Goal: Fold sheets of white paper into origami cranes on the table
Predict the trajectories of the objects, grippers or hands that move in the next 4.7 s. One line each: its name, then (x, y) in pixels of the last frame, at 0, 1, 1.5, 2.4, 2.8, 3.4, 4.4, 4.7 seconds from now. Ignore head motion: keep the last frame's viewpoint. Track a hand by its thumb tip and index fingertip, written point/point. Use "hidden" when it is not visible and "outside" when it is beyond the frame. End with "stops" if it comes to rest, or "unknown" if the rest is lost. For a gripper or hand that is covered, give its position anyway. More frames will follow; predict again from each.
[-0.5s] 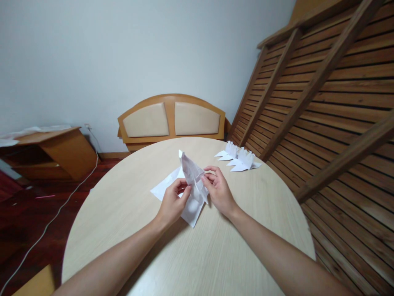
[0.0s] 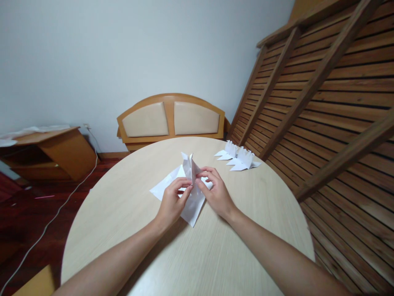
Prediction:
white origami paper crane: (192, 175) (193, 180) (198, 178) (195, 179) (197, 185) (197, 190) stops
left hand: (194, 186)/(196, 186) (192, 183)/(187, 182) (185, 179)/(182, 181) (187, 188)/(187, 175) (186, 185)/(189, 177) (189, 187)/(190, 179) (183, 188)/(193, 181) (185, 188)/(192, 186)
right hand: (196, 181)/(195, 178) (203, 176)/(206, 180) (212, 168)/(212, 171) (204, 174)/(205, 178) (213, 171)/(215, 164) (204, 181)/(199, 182) (200, 181)/(197, 181) (202, 181)/(196, 179)

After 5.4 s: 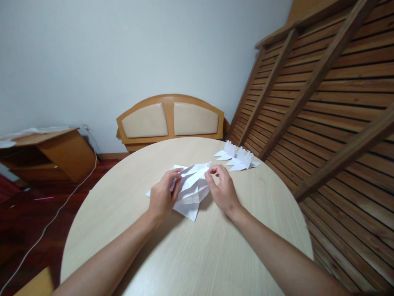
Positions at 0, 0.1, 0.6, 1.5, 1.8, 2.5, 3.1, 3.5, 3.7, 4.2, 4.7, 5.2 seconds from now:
white origami paper crane: (193, 184) (194, 184) (192, 182) (192, 183) (191, 183) (184, 164) (160, 173) (163, 181) stops
white origami paper crane: (242, 162) (242, 162) (242, 162) (242, 162) (242, 162) (242, 162) (242, 162) (242, 162) (237, 161) (201, 177) (190, 181) (193, 181)
left hand: (179, 180)/(182, 178) (180, 181)/(182, 179) (180, 183)/(181, 179) (181, 181)/(181, 179) (179, 181)/(178, 180) (169, 166)/(164, 169) (159, 173)/(160, 170) (160, 178)/(161, 174) (160, 176)/(159, 172) (191, 191)/(186, 179) (190, 192)/(190, 185) (188, 185)/(186, 187)
right hand: (206, 173)/(207, 172) (201, 178)/(201, 171) (200, 185)/(189, 174) (185, 193)/(193, 172) (201, 184)/(201, 167) (210, 140)/(211, 142) (197, 150)/(198, 146) (249, 150)/(247, 148) (245, 160)/(243, 158) (204, 169)/(199, 161) (184, 181)/(186, 166) (197, 167)/(194, 163)

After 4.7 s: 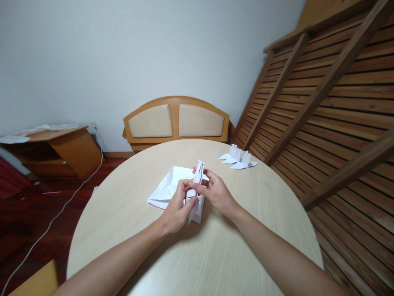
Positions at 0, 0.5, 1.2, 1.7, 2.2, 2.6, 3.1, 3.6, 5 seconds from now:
white origami paper crane: (197, 185) (200, 184) (201, 182) (195, 184) (194, 182) (192, 186) (195, 184) (195, 184) (189, 182)
left hand: (197, 195)/(197, 188) (195, 188)/(193, 190) (197, 187)/(193, 193) (197, 189)/(192, 186) (187, 181)/(189, 190) (186, 180)/(187, 182) (193, 187)/(190, 181) (185, 181)/(186, 184) (193, 194)/(195, 187)
right hand: (192, 184)/(193, 169) (204, 171)/(202, 167) (198, 184)/(200, 168) (199, 179)/(206, 175) (198, 186)/(198, 185) (201, 185)/(198, 182) (202, 187)/(198, 178) (203, 184)/(202, 172) (189, 190)/(200, 194)

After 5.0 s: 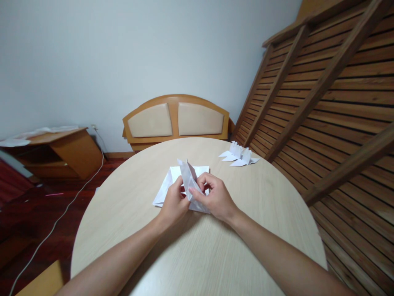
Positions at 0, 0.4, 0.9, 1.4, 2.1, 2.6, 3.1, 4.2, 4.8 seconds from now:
white origami paper crane: (190, 181) (186, 179) (191, 178) (181, 183) (185, 186) (187, 185) (187, 185) (207, 189) (200, 185)
left hand: (194, 192)/(195, 186) (191, 190)/(192, 181) (187, 180)/(185, 177) (191, 187)/(192, 181) (198, 191)/(198, 184) (196, 191)/(197, 184) unknown
right hand: (190, 189)/(201, 192) (188, 190)/(189, 182) (200, 182)/(204, 186) (196, 193)/(190, 196) (198, 187)/(192, 183) (199, 189)/(194, 181) (208, 178)/(202, 177) (218, 170)/(217, 172) (211, 169)/(218, 177)

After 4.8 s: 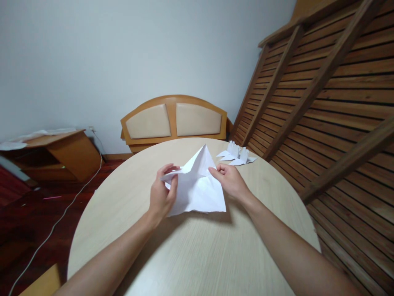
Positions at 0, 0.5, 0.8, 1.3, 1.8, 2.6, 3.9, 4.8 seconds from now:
white origami paper crane: (196, 184) (185, 183) (185, 175) (185, 184) (171, 176) stops
white origami paper crane: (241, 157) (241, 157) (241, 157) (241, 157) (238, 157) (192, 180) (167, 175) (176, 178)
left hand: (176, 175)/(172, 165) (165, 168)/(160, 163) (167, 175)/(159, 162) (170, 181)/(170, 180) (185, 185)/(186, 178) (198, 196)/(191, 188) (176, 180)/(184, 175) (191, 183)/(189, 181)
right hand: (208, 168)/(215, 176) (207, 170)/(208, 172) (206, 170)/(207, 170) (202, 183)/(204, 174) (240, 160)/(240, 156) (194, 183)/(192, 174) (180, 202)/(183, 198) (191, 185)/(196, 181)

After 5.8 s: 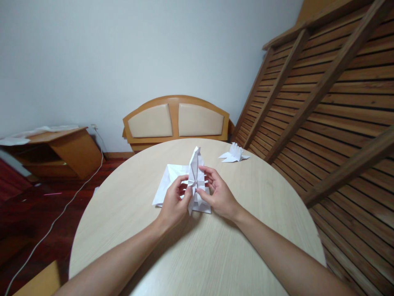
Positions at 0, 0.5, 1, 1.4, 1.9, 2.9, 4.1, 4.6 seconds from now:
left hand: (193, 186)/(193, 179) (193, 186)/(199, 181) (192, 185)/(196, 180) (193, 186)/(197, 181) (194, 185)/(196, 181) (190, 181)/(189, 174) (185, 187)/(194, 188) (191, 186)/(193, 183)
right hand: (197, 190)/(198, 168) (197, 182)/(199, 176) (204, 181)/(204, 171) (206, 181)/(205, 172) (206, 176)/(205, 171) (218, 165)/(218, 166) (198, 187)/(197, 182) (203, 186)/(202, 187)

